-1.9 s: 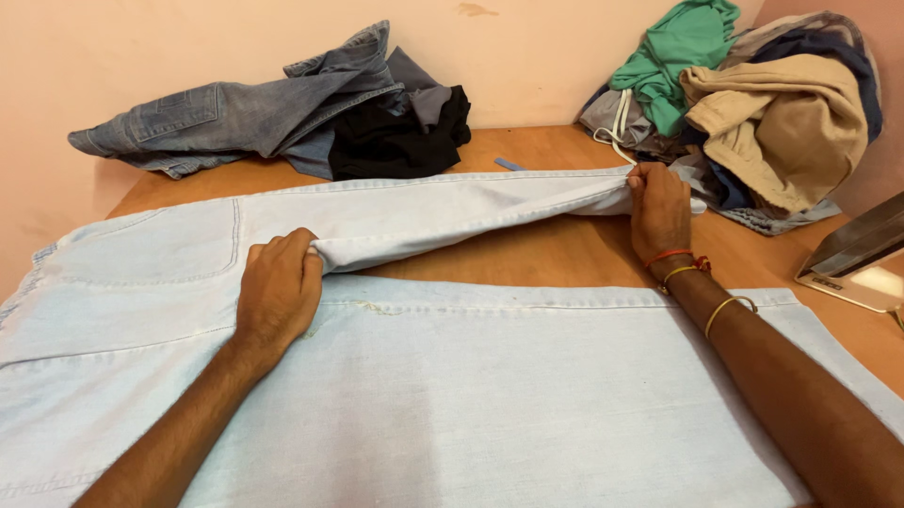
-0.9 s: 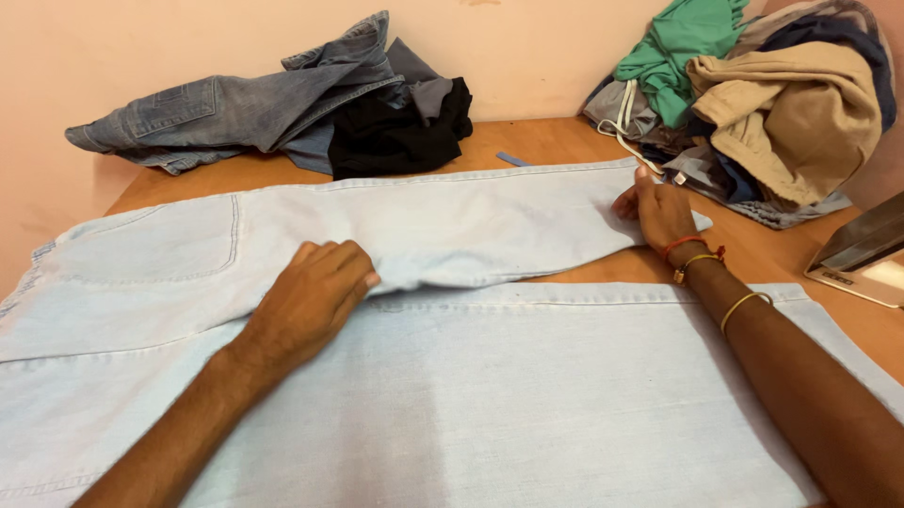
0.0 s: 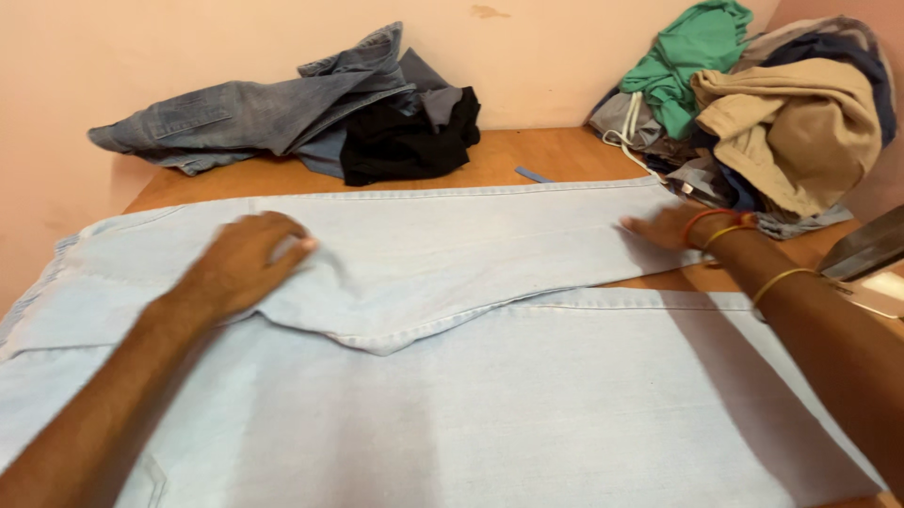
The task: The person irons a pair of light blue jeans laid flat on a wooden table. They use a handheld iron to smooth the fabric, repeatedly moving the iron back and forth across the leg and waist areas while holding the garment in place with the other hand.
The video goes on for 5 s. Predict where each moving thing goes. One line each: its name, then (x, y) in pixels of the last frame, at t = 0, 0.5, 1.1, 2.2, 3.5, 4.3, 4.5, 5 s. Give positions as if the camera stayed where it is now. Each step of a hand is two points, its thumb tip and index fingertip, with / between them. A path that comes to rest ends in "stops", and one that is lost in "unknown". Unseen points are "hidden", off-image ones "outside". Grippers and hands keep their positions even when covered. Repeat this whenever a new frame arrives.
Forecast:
white corded clothes iron: (870, 267) (870, 267) outside (415, 236) (555, 230) (410, 208) (514, 205) (643, 197)
left hand: (310, 251)/(302, 245) (275, 276)/(258, 235) (270, 262)/(266, 244) (257, 258)/(258, 244) (259, 265)/(254, 240) (265, 263)/(257, 236) (257, 256)/(250, 234) (252, 257)/(242, 230)
right hand: (621, 221)/(649, 218) (621, 212)/(623, 187) (706, 257)/(716, 204) (375, 214)/(404, 194) (511, 203)/(539, 183) (366, 180)/(399, 170) (473, 173)/(496, 163) (612, 167)/(638, 159)

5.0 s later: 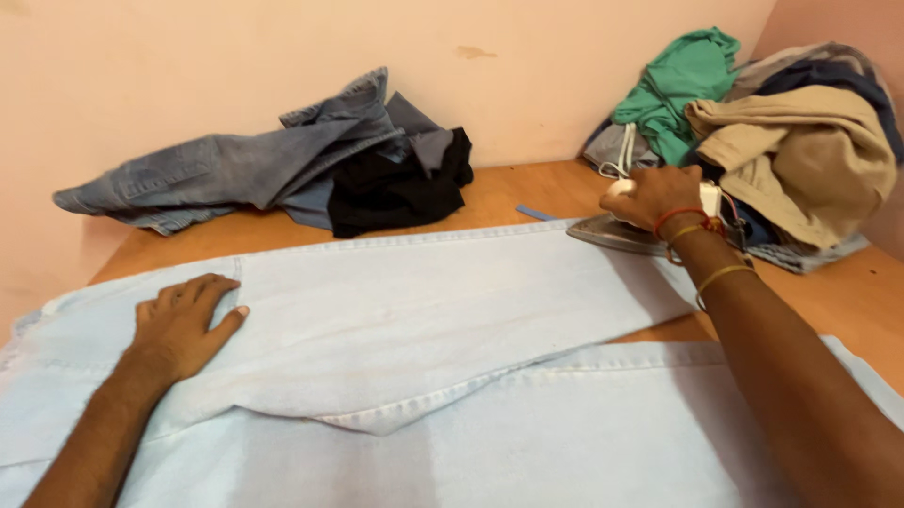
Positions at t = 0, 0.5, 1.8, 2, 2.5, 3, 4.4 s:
white corded clothes iron: (640, 230) (530, 270) (338, 298) (331, 274) (363, 287) (654, 249) (627, 284)
left hand: (243, 315)/(233, 287) (244, 309)/(235, 282) (220, 306)/(222, 273) stops
right hand: (609, 205)/(634, 195) (485, 248)/(505, 225) (275, 284)/(326, 254) (265, 249)/(315, 233) (310, 265)/(353, 241) (614, 222)/(644, 217) (582, 254)/(617, 250)

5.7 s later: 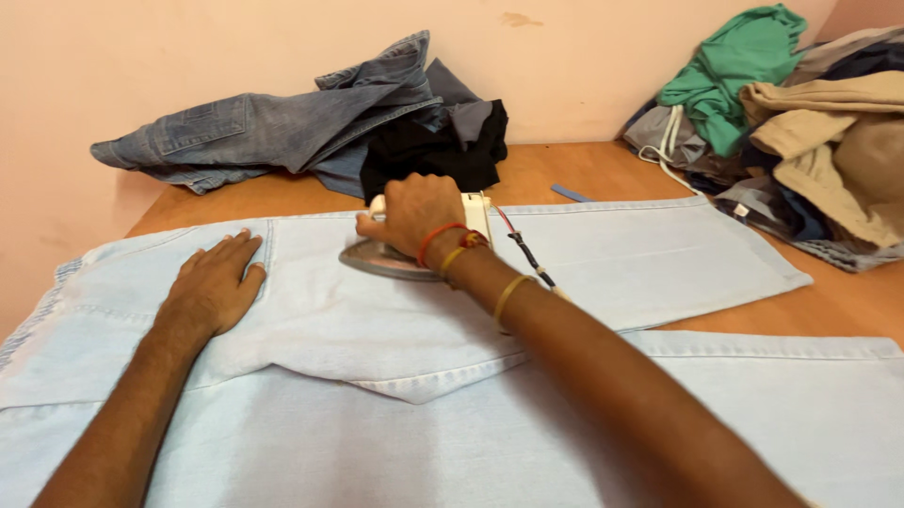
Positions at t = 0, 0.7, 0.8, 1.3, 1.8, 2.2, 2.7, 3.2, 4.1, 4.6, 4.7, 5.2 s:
white corded clothes iron: (412, 254) (504, 251) (581, 246) (691, 224) (664, 251) (520, 264) (400, 230) (505, 243) (545, 268) (394, 239) (392, 233) (448, 278)
right hand: (360, 220)/(405, 215) (454, 222)/(491, 211) (533, 213)/(566, 203) (651, 182)/(689, 191) (625, 221)/(646, 212) (470, 228)/(510, 224) (339, 193)/(382, 196) (462, 214)/(498, 202) (496, 240)/(528, 223) (340, 204)/(377, 206) (337, 193)/(369, 198) (397, 261)/(438, 235)

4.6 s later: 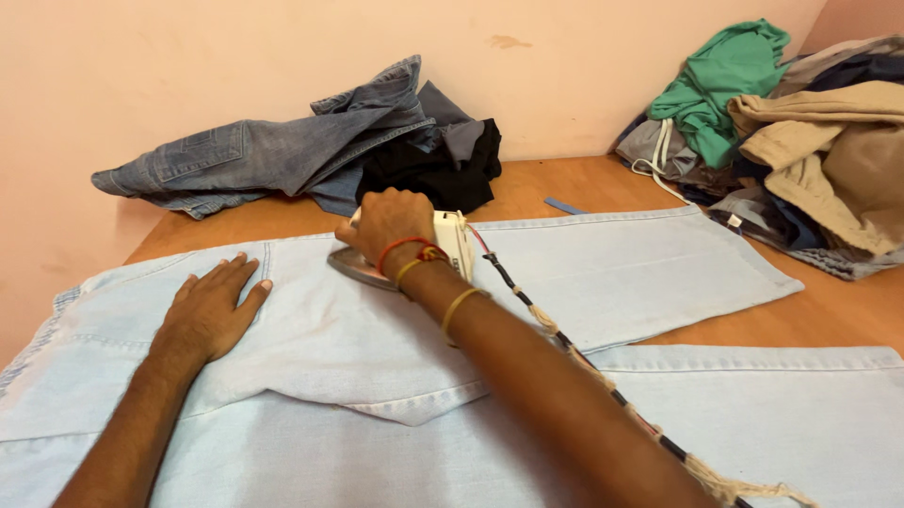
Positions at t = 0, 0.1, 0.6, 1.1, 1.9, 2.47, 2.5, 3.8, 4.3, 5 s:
white corded clothes iron: (395, 260) (393, 254) (450, 298) (697, 260) (445, 306) (654, 302) (672, 299) (436, 367) (716, 299) (434, 300)
right hand: (341, 226)/(378, 226) (338, 215)/(370, 219) (399, 282)/(439, 255) (657, 235)/(685, 227) (390, 284)/(443, 269) (614, 277)/(634, 254) (628, 274)/(649, 253) (378, 355)/(430, 316) (673, 278)/(693, 267) (370, 280)/(422, 258)

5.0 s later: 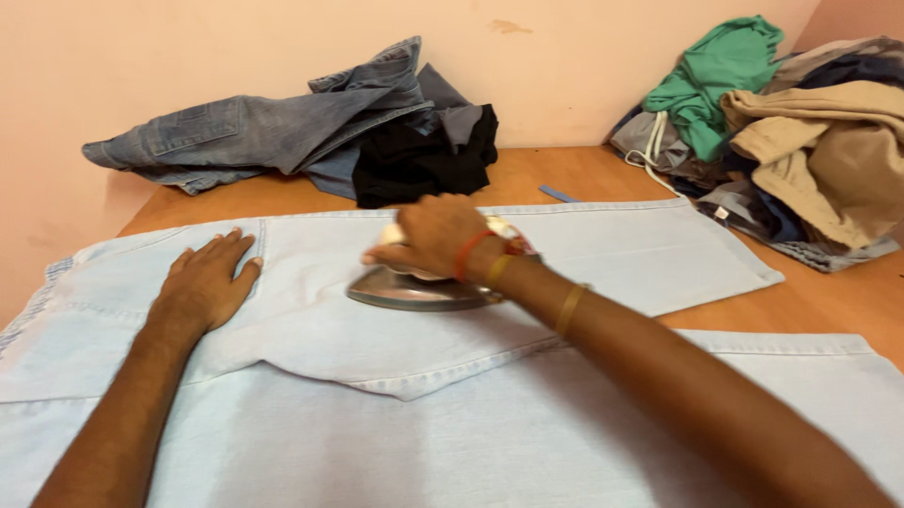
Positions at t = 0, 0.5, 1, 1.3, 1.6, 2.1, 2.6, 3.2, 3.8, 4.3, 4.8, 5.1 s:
white corded clothes iron: (431, 282) (373, 282) (373, 262) (344, 229) (335, 246) (325, 251) (326, 249) (600, 231) (580, 258) (425, 241) (478, 260) (625, 249)
right hand: (369, 259)/(420, 241) (324, 259)/(365, 240) (313, 231)/(362, 222) (290, 188)/(329, 195) (285, 223)/(326, 206) (268, 220)/(312, 211) (267, 221)/(315, 208) (550, 195)/(587, 201) (530, 232)/(555, 211) (373, 213)/(417, 203) (427, 237)/(465, 220) (576, 215)/(605, 215)

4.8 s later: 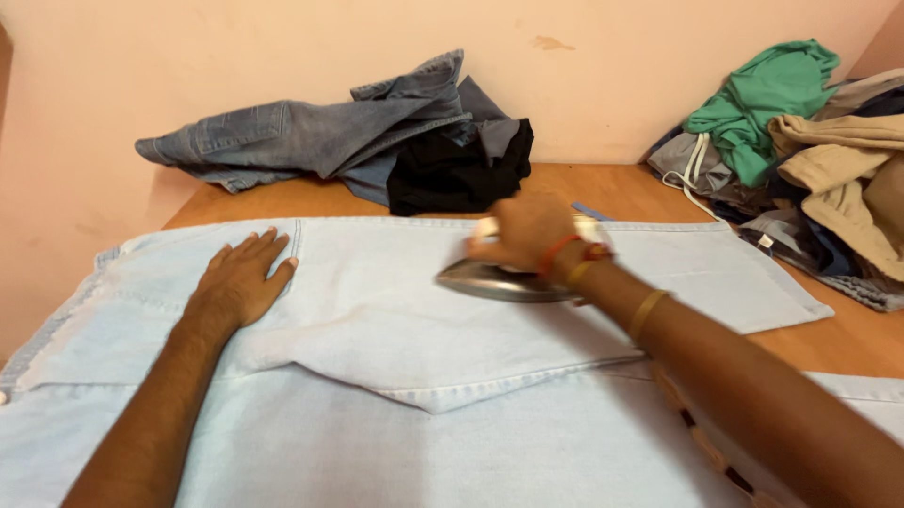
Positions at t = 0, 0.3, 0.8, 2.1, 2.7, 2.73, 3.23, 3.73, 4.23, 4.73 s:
white corded clothes iron: (517, 274) (673, 270) (668, 262) (679, 257) (609, 270) (595, 270) (540, 239) (585, 275) (649, 244) (643, 254)
left hand: (293, 266)/(282, 238) (295, 266)/(285, 239) (294, 265)/(284, 237) (290, 264)/(282, 239) (429, 314)/(442, 307) (463, 348)/(478, 342) unknown
right hand: (468, 248)/(505, 232) (622, 232)/(652, 233) (627, 225)/(661, 226) (631, 227)/(663, 219) (569, 236)/(598, 228) (555, 237)/(583, 226) (498, 211)/(537, 207) (545, 245)/(577, 232) (602, 210)/(644, 211) (603, 219)/(639, 221)

